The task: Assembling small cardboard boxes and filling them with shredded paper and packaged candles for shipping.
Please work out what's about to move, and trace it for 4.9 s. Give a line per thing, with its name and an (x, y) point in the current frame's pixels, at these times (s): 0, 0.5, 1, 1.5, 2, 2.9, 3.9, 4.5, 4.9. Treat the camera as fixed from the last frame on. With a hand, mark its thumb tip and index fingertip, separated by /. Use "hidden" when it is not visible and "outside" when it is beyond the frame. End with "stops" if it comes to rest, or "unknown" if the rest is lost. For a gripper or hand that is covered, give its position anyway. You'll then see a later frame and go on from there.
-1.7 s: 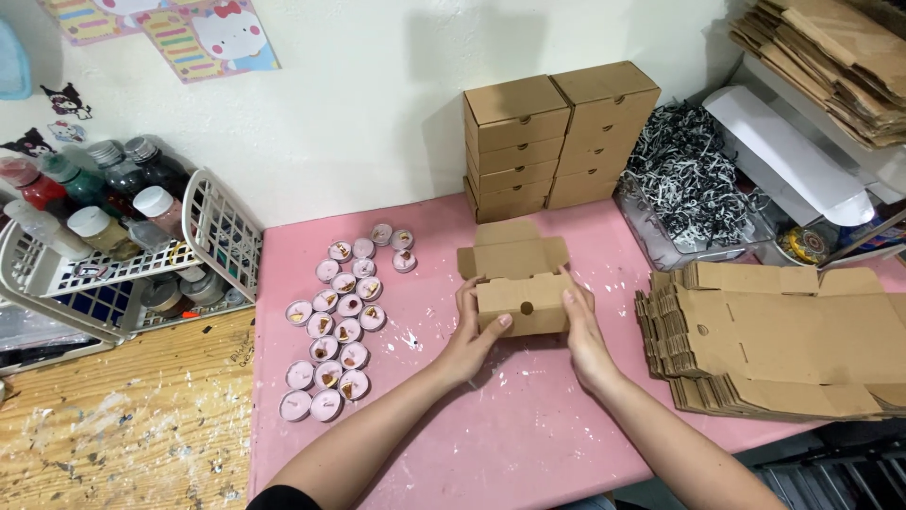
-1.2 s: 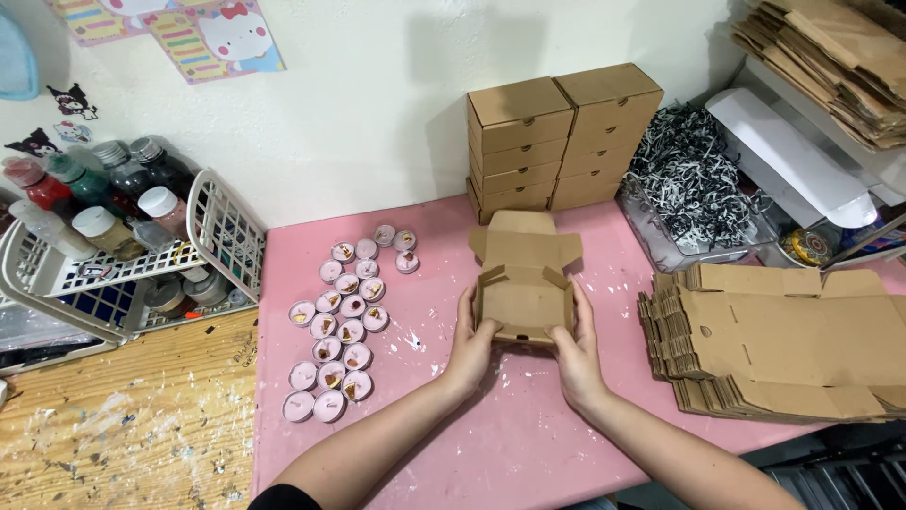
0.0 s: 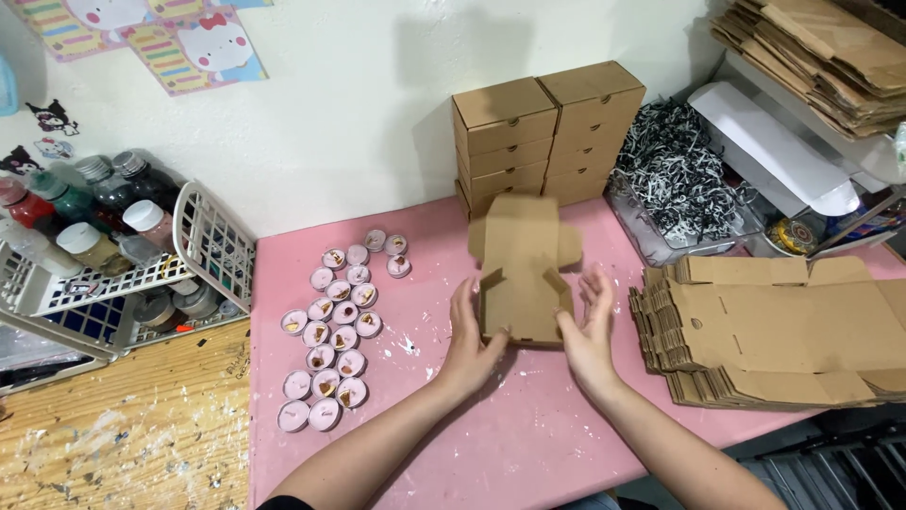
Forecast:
clump of black and white shredded paper: hidden hidden hidden (670, 202) (663, 186) (574, 192) (531, 307) (529, 312) (541, 302)
left hand: (498, 326)/(467, 277) (517, 327)/(494, 277) (516, 311)/(477, 264) (661, 229)/(661, 173) (646, 190)/(658, 171) (546, 189)/(555, 176) (525, 314)/(520, 302) (518, 293)/(520, 284) (544, 322)/(510, 331)
right hand: (561, 313)/(601, 267) (558, 311)/(570, 259) (657, 235)/(715, 212) (674, 202)/(689, 201) (675, 204)/(673, 194) (625, 225)/(647, 133) (535, 309)/(532, 292) (564, 289)/(539, 290) (619, 209)/(605, 202)

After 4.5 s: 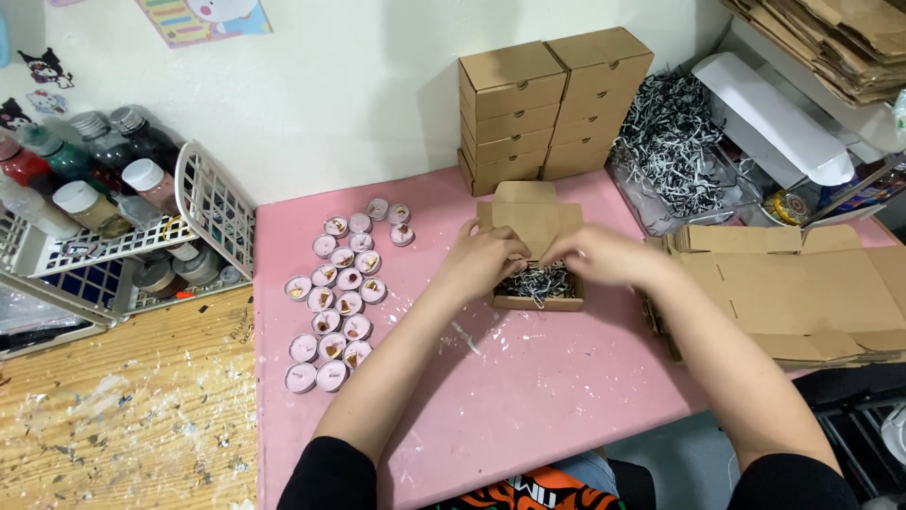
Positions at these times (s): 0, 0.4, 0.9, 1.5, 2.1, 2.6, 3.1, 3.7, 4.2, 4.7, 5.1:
small clear plastic bag: hidden hidden (659, 203) (664, 196) (514, 218) (514, 238) (510, 261) (514, 278) (465, 225) (404, 209) (390, 179)
left hand: (525, 265)/(526, 256) (550, 294)/(514, 304) (550, 280)/(518, 296) (545, 278)/(518, 288) (476, 191)/(507, 201) (509, 240)/(508, 238) (516, 246)/(508, 247) (510, 250)/(508, 238) (447, 212)/(445, 207) (403, 189)/(396, 184) (389, 186)/(387, 181)
right hand: (570, 262)/(545, 263) (628, 183)/(613, 176) (657, 190)/(654, 188) (662, 181)/(664, 175) (521, 249)/(519, 240) (533, 247)/(548, 203) (540, 251)/(549, 231) (532, 266)/(525, 237) (506, 293)/(500, 279) (430, 279)/(432, 251) (395, 239)/(418, 220)

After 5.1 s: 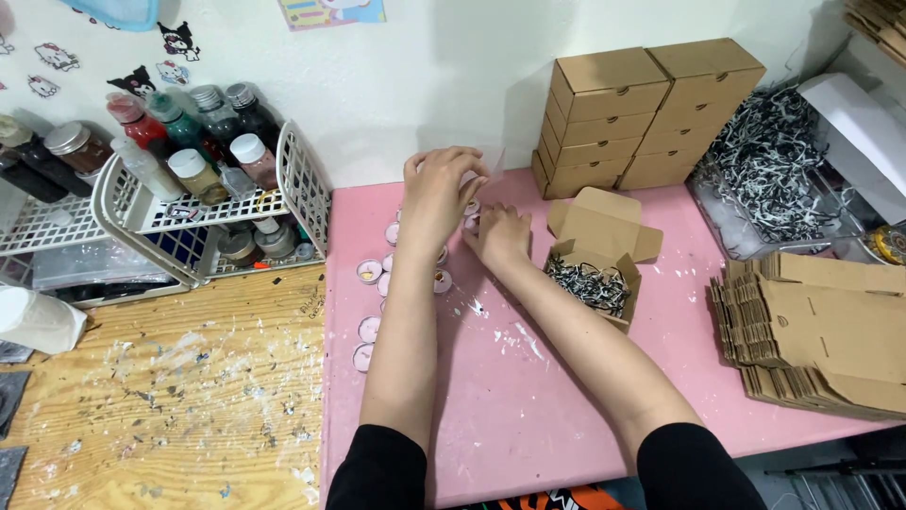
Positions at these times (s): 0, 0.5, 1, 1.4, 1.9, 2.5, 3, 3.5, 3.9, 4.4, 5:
brown cardboard mailer box: (595, 265) (595, 265) (595, 265) (595, 265) (595, 265) (595, 265) (608, 262) (613, 257) (613, 256) (609, 259) (600, 254)
small clear plastic bag: (484, 173) (531, 250) (598, 297) (606, 294) (636, 241) (673, 217) (671, 220) (651, 255) (659, 250) (651, 246) (651, 246)
pink tealight candle: (473, 224) (574, 173) (579, 235) (558, 311) (593, 253) (658, 233) (662, 236) (652, 262) (656, 264) (655, 253) (655, 253)
left hand: (482, 179)/(481, 174) (510, 217)/(509, 212) (554, 267)/(558, 258) (563, 267)/(566, 258) (584, 226)/(582, 217) (560, 229)/(544, 220) (557, 273)/(557, 268) (551, 247)/(547, 234) (594, 315)/(558, 233) (580, 323)/(569, 243) (580, 288)/(551, 224)
right hand: (464, 233)/(488, 217) (570, 198)/(580, 155) (584, 253)/(558, 215) (589, 255)/(560, 234) (598, 272)/(588, 241) (647, 237)/(645, 217) (643, 238)/(642, 218) (622, 271)/(619, 250) (629, 269)/(643, 235) (644, 266)/(635, 267) (630, 254)/(631, 242)

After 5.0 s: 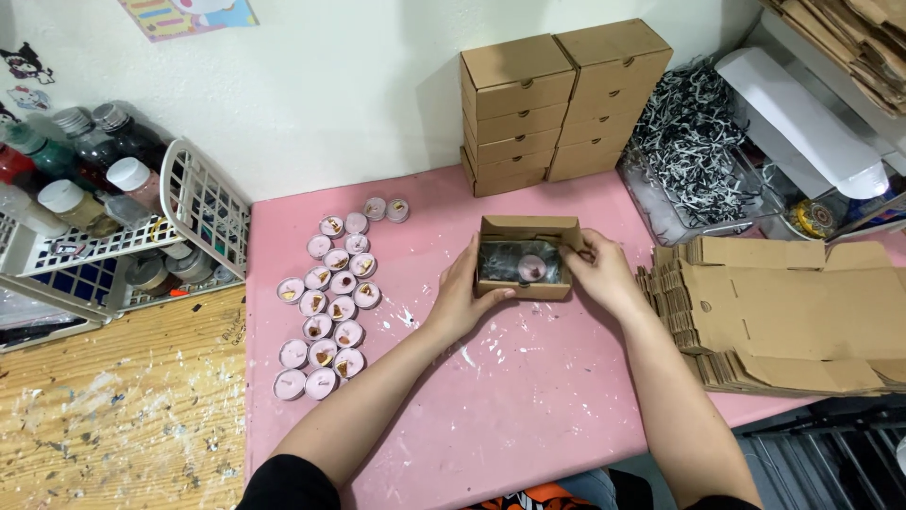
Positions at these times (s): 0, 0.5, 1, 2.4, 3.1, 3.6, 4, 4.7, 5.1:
brown cardboard mailer box: (527, 259) (514, 255) (513, 254) (511, 223) (515, 221) (466, 233) (436, 206) (448, 202) (443, 209)
left hand: (513, 295)/(479, 231) (504, 285)/(466, 228) (501, 280)/(463, 230) (488, 262)/(459, 223) (489, 262)/(463, 216) (481, 264)/(479, 240) (445, 233)/(444, 211) (438, 231)/(455, 210) (421, 167)/(428, 153)
right hand: (564, 252)/(565, 239) (532, 302)/(556, 222) (546, 264)/(549, 227) (560, 231)/(563, 207) (563, 226)/(564, 229) (515, 255)/(518, 230) (539, 251)/(535, 234) (678, 278)/(706, 252) (443, 257)/(437, 212)

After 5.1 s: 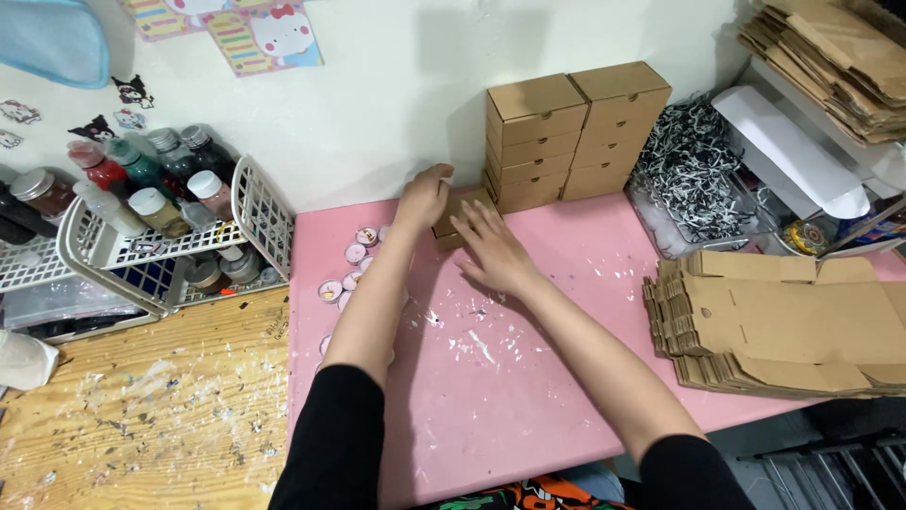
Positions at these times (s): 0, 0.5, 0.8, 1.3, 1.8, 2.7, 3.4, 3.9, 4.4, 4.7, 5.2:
brown cardboard mailer box: (462, 217) (462, 227) (453, 192) stops
brown cardboard mailer box: hidden hidden hidden (788, 311) (817, 322) (711, 230) (552, 283) (550, 272) (541, 271) (547, 280) (557, 285)
left hand: (441, 181)/(447, 168) (452, 192)/(431, 209) (434, 183)/(420, 189) (466, 222)/(453, 196) (670, 309)/(676, 283) (665, 275)/(676, 280) (528, 320)/(489, 228) (526, 312)/(519, 261) (505, 278)/(495, 246) (511, 284)/(510, 235) (534, 300)/(529, 259)
right hand: (459, 262)/(455, 220) (455, 277)/(456, 231) (445, 240)/(448, 195) (540, 238)/(547, 209) (686, 291)/(690, 288) (672, 283)/(671, 279) (537, 335)/(536, 336) (552, 312)/(546, 314) (586, 310)/(594, 241) (580, 282)/(594, 252) (585, 339)/(577, 269)

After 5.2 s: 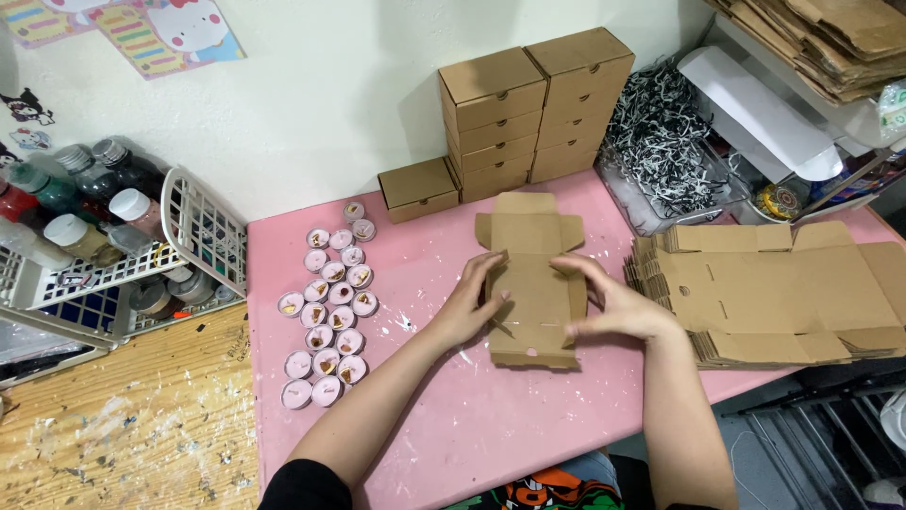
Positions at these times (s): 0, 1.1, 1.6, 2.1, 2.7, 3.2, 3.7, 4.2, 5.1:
brown cardboard mailer box: (532, 283) (516, 261) (512, 247) (518, 242) (520, 268) (521, 263) (531, 259) stops
clump of black and white shredded paper: hidden hidden hidden hidden hidden hidden hidden (679, 178) (563, 167)
left hand: (510, 299)/(502, 256) (486, 280)/(462, 252) (504, 320)/(469, 272) (495, 303)/(483, 266) (454, 236)/(422, 199) (462, 214)/(436, 188) (596, 216)/(599, 189) (653, 189)/(669, 164) (548, 174)/(562, 154)
right hand: (567, 337)/(552, 263) (550, 285)/(569, 237) (555, 296)/(557, 261) (552, 296)/(565, 257) (556, 290)/(566, 242) (515, 327)/(527, 288) (669, 205)/(705, 178) (688, 171)/(692, 161) (690, 192)/(685, 167)

